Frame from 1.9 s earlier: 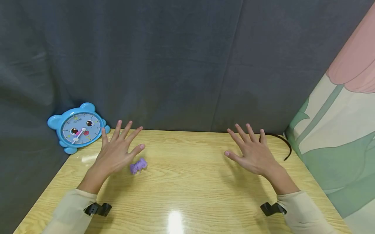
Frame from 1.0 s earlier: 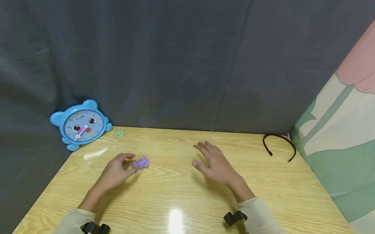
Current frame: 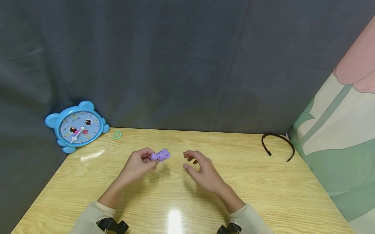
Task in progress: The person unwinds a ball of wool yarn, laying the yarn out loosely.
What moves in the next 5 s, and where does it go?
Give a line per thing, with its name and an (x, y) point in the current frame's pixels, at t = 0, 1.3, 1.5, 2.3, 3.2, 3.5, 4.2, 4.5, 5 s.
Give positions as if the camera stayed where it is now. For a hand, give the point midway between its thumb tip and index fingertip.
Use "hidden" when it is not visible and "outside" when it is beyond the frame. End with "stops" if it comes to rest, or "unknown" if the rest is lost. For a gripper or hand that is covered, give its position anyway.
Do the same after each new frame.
purple ball of wool yarn: (161, 156) (175, 159) (174, 160) (166, 156) (162, 155) (161, 154) (160, 154) (160, 155) (157, 154)
left hand: (161, 161) (175, 164) (174, 164) (166, 161) (161, 158) (161, 158) (159, 157) (158, 159) (156, 158)
right hand: (187, 161) (193, 162) (200, 158) (221, 158) (240, 150) (248, 147) (264, 149) (269, 148) (279, 152)

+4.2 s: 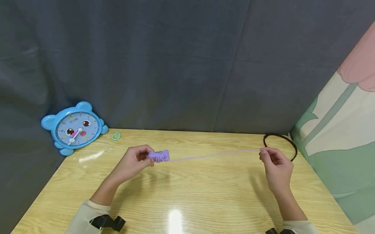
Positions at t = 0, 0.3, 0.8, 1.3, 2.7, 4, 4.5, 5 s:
right hand: (266, 151) (272, 149) (282, 153) (293, 153) (252, 156) (167, 167) (168, 169) (184, 159)

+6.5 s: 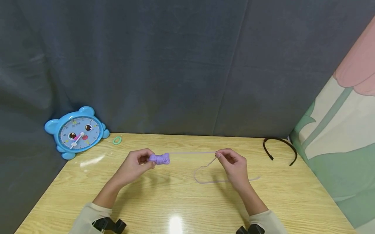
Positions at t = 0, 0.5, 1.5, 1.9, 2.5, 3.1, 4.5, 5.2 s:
purple ball of wool yarn: (160, 159) (158, 158) (158, 157) (157, 157) (158, 158) (156, 157) (146, 154) (152, 156)
left hand: (160, 162) (158, 162) (157, 161) (157, 161) (157, 161) (156, 160) (145, 156) (152, 159)
right hand: (221, 154) (229, 151) (248, 147) (255, 147) (266, 144) (274, 142) (291, 141) (281, 147)

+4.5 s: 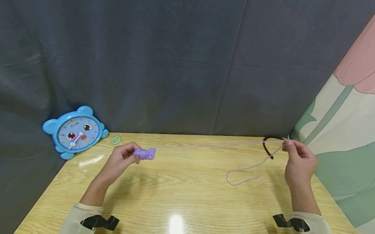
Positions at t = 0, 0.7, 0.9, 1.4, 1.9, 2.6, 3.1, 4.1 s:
purple ball of wool yarn: (145, 154) (151, 156) (156, 158) (157, 156) (157, 156) (156, 156) (157, 156) (155, 159)
left hand: (144, 156) (151, 158) (156, 160) stops
right hand: (291, 140) (281, 146) (275, 146) (231, 152) (188, 165) (172, 174) (175, 179) (205, 153)

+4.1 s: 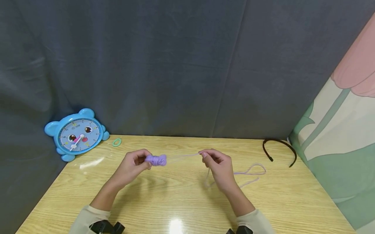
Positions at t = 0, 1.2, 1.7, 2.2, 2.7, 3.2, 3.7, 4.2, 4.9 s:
purple ball of wool yarn: (156, 161) (154, 158) (153, 157) (153, 157) (153, 157) (152, 157) (152, 157) (151, 156) (147, 154)
left hand: (156, 163) (155, 161) (154, 160) (154, 161) (153, 160) (153, 160) (153, 160) (152, 159) (148, 157)
right hand: (205, 154) (224, 144) (231, 143) (241, 142) (250, 144) (258, 146) (267, 145) (276, 146) (296, 146)

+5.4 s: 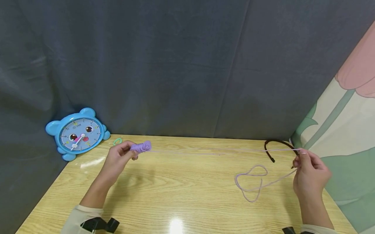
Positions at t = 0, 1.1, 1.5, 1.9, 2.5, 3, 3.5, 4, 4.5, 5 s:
purple ball of wool yarn: (141, 148) (153, 155) stops
left hand: (142, 152) (153, 158) stops
right hand: (302, 148) (209, 160) (176, 168) (165, 180) (191, 165) (209, 157) (222, 152) (229, 149) (238, 148) (247, 146)

